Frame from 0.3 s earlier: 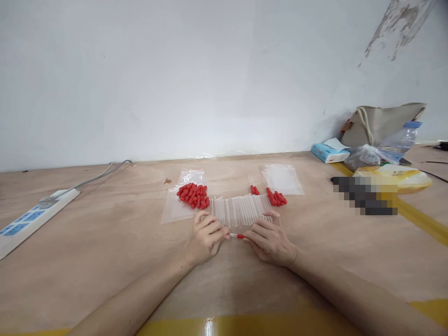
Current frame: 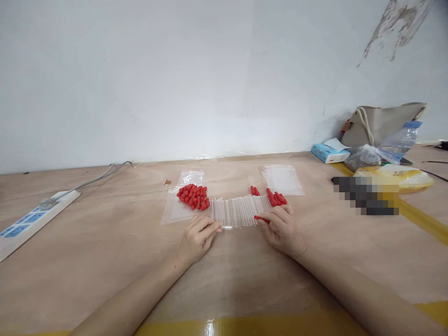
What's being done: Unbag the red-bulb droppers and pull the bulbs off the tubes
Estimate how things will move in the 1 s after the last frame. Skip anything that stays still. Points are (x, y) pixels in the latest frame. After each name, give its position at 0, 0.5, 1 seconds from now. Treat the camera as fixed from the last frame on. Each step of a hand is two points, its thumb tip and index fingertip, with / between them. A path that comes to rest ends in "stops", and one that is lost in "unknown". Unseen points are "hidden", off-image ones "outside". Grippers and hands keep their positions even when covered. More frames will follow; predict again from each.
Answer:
red rubber dropper bulb: (260, 218) (291, 186) (283, 191)
clear dropper tube: (225, 228) (218, 199) hidden
left hand: (216, 229)/(223, 224) (214, 203)/(218, 202) (230, 216)/(231, 211)
right hand: (261, 221)/(257, 219) (291, 190)/(294, 185) (285, 194)/(286, 192)

